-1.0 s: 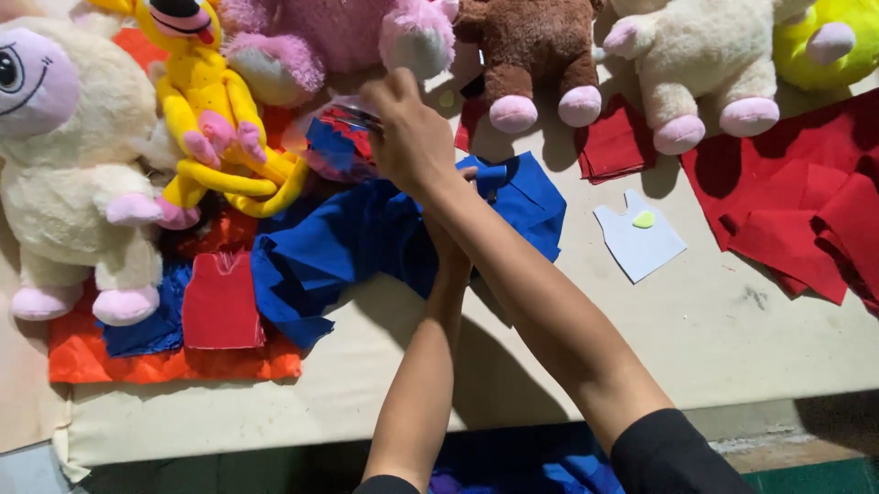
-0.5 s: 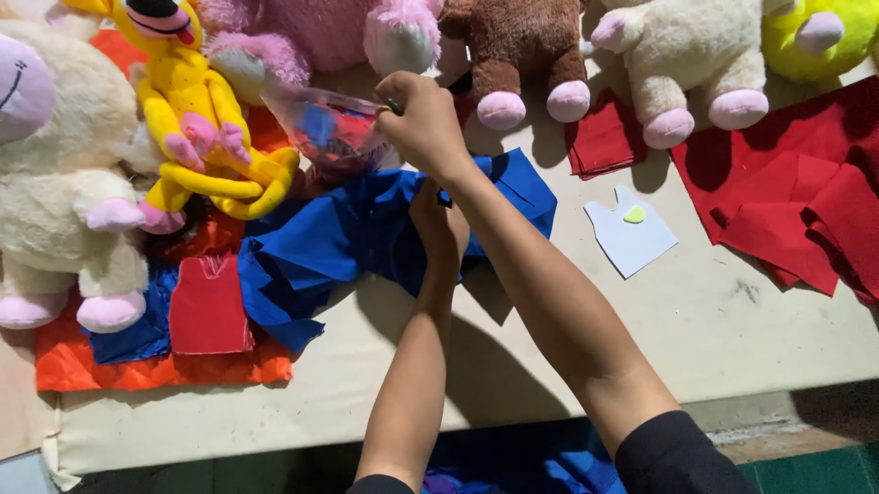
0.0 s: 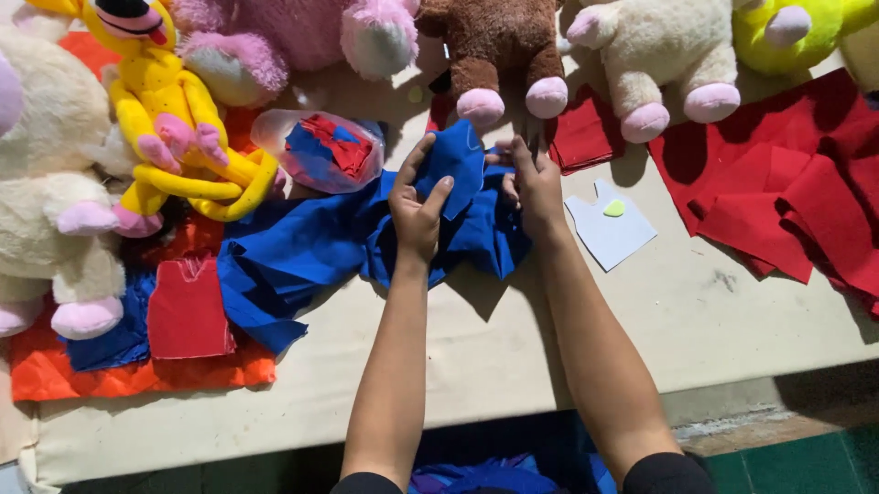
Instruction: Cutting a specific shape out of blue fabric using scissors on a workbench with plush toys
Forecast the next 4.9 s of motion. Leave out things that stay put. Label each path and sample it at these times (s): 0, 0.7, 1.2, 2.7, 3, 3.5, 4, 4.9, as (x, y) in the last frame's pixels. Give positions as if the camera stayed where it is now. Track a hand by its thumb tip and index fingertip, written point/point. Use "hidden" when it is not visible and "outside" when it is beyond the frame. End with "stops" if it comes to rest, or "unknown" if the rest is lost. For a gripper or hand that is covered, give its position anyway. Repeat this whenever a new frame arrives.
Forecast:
small blue fabric cutout: (453, 165) (463, 181) (460, 181) (467, 186) (458, 179) (470, 168) (429, 150) (444, 153)
left hand: (450, 175)/(428, 136) (449, 191)/(414, 129) (475, 188)/(472, 163) (464, 179)/(465, 175) (445, 170)/(437, 146) (458, 180)/(448, 149) (439, 171)/(405, 142) (451, 176)/(412, 134)
right hand: (518, 135)/(498, 142) (491, 166)/(495, 163) (497, 161)/(492, 154) (506, 160)/(504, 154) (479, 172)/(486, 161) (494, 153)/(491, 157) (466, 177)/(452, 192) (468, 175)/(458, 181)

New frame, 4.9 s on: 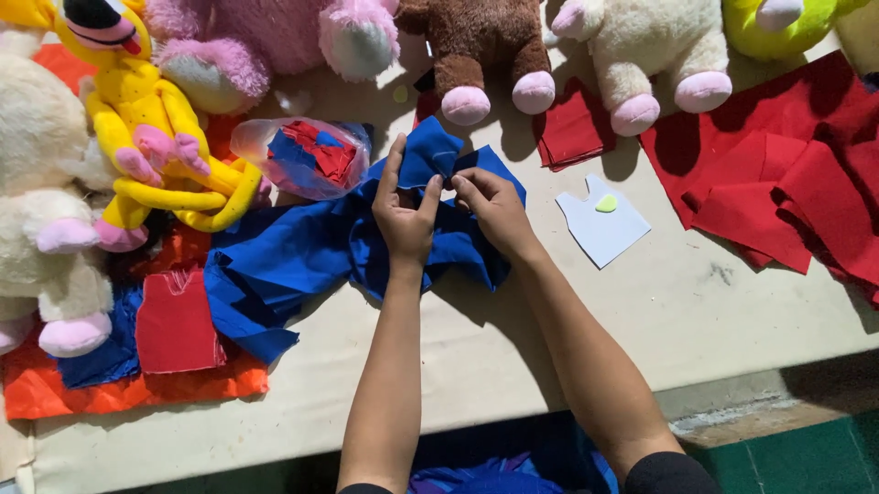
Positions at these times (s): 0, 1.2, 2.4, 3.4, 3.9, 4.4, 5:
small blue fabric cutout: (429, 154) (428, 150) (424, 145) (433, 143) (423, 143) (450, 163) (451, 167)
small black scissors: hidden hidden hidden (460, 168) (455, 172) (493, 162) (487, 159)
left hand: (436, 176)/(394, 136) (437, 180)/(390, 132) (443, 184)/(388, 132) (460, 182)/(403, 136) (449, 182)/(387, 136) (437, 191)/(431, 142) (449, 181)/(438, 154)
right hand: (454, 175)/(444, 181) (453, 176)/(450, 179) (459, 178)/(467, 175) (471, 171)/(477, 181) (463, 171)/(469, 184) (469, 170)/(472, 171) (462, 165)/(467, 168)

